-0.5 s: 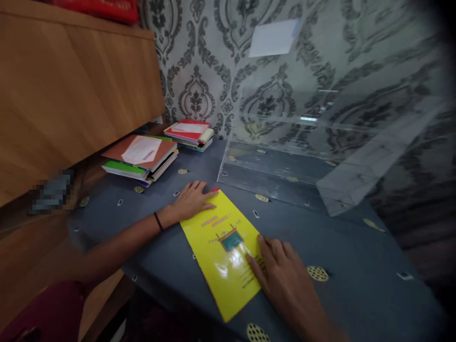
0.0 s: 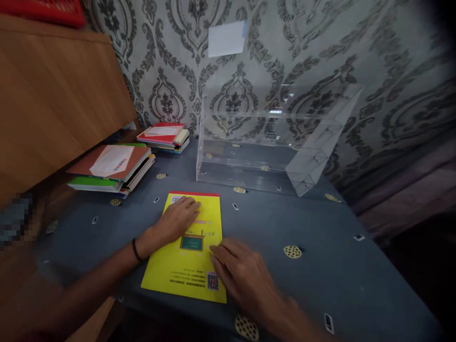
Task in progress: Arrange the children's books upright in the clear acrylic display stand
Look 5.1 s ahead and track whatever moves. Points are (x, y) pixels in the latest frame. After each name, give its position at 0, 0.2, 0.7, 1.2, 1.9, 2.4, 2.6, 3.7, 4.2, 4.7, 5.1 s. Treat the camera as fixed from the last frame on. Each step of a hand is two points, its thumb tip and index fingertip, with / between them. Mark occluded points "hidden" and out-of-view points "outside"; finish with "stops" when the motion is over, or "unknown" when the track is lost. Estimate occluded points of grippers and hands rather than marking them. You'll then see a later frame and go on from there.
left hand: (194, 210)/(198, 208) (169, 205)/(174, 190) (167, 205)/(166, 186) (169, 209)/(179, 200) (187, 213)/(193, 205) (193, 218)/(189, 198) (192, 217)/(189, 197) (172, 306)/(192, 268) (171, 298)/(190, 274) (174, 303)/(188, 271) (174, 293)/(187, 276)
right hand: (211, 254)/(209, 261) (184, 228)/(179, 216) (171, 206)/(168, 199) (203, 215)/(199, 201) (229, 228)/(224, 210) (202, 226)/(198, 211) (194, 225)/(191, 207) (214, 222)/(212, 205) (213, 260)/(202, 238) (212, 338)/(188, 316) (203, 305)/(188, 293)

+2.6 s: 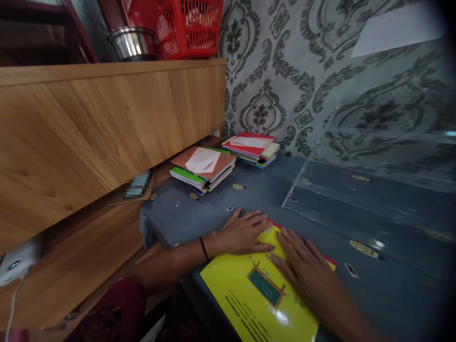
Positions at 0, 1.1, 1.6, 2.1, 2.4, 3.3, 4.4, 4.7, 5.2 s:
yellow children's workbook: (269, 281) (267, 283) (270, 282) (272, 283) (281, 287) (386, 284) (280, 275) (279, 273) (288, 274)
left hand: (275, 250)/(273, 224) (237, 336)/(269, 314) (232, 324)/(264, 318) (239, 335)/(263, 313) (250, 328)/(267, 320) (275, 231)/(268, 231) (288, 247)/(295, 242) (291, 249)/(296, 243) (280, 235)/(292, 239)
right hand: (273, 259)/(270, 235) (308, 274)/(305, 248) (301, 325)/(286, 284) outside outside unknown

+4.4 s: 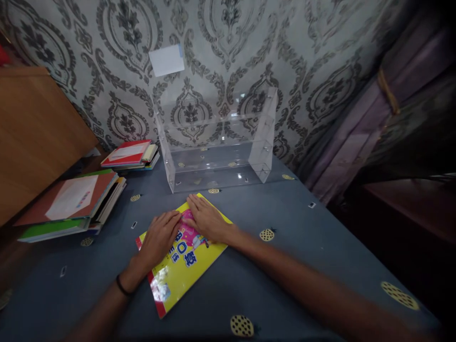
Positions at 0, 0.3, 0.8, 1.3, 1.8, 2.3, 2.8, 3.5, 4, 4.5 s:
yellow children's workbook: (183, 247) (182, 247) (186, 242) (186, 241) (185, 242) (185, 243) (194, 251) (197, 249) stops
left hand: (178, 224)/(183, 215) (179, 224)/(183, 216) (171, 219)/(181, 214) (169, 216)/(177, 208) (150, 202)/(169, 203) (157, 205)/(170, 206) (164, 223)/(168, 228) (175, 232)/(181, 222) (176, 232)/(183, 222) (180, 245)/(186, 225)
right hand: (181, 219)/(185, 200) (193, 218)/(199, 200) (203, 240)/(201, 214) (155, 301)/(155, 257) (148, 281)/(147, 246) (189, 220)/(190, 203) (193, 212)/(186, 206) (175, 237)/(164, 220) (186, 279)/(182, 245) (208, 230)/(205, 212)

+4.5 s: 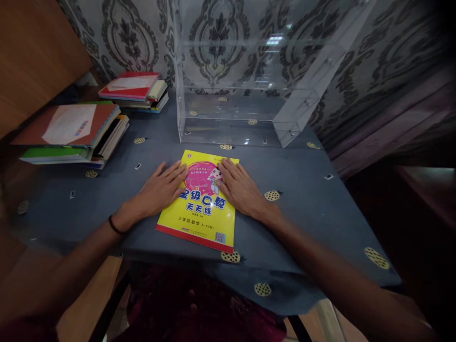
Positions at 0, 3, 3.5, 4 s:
yellow children's workbook: (202, 195) (204, 169) (203, 178) (204, 179)
left hand: (185, 189)/(192, 173) (176, 144)/(186, 154) (185, 150)/(180, 146) (198, 167)/(199, 155)

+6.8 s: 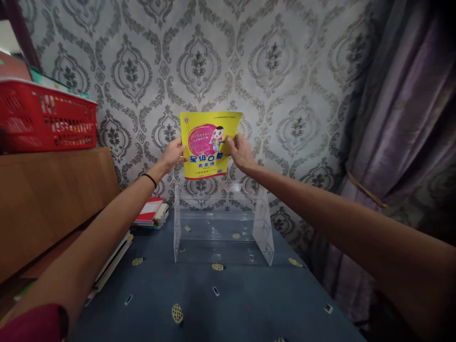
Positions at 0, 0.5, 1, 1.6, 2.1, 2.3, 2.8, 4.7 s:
yellow children's workbook: (208, 146) (201, 150) (199, 161) (199, 166) stops
left hand: (190, 148)/(192, 142) (184, 155)/(186, 149) (182, 162)/(184, 158) (185, 177)/(186, 169) (182, 182)/(186, 176) (182, 183)/(186, 176) (182, 182)/(186, 177) (185, 175)/(182, 176)
right hand: (224, 137)/(226, 142) (216, 142)/(222, 149) (213, 152)/(217, 158) (212, 178)/(213, 173) (211, 184)/(213, 180) (211, 183)/(213, 180) unknown

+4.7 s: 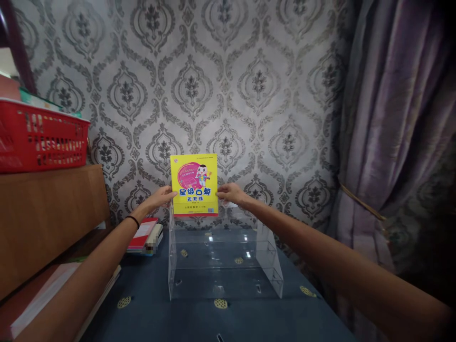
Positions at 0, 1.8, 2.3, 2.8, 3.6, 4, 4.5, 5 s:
brown notebook with white label: (46, 294) (46, 294) (46, 294) (46, 294) (52, 296) (52, 297) (49, 299) (51, 305)
right hand: (215, 195)/(214, 195) outside outside outside outside outside outside outside

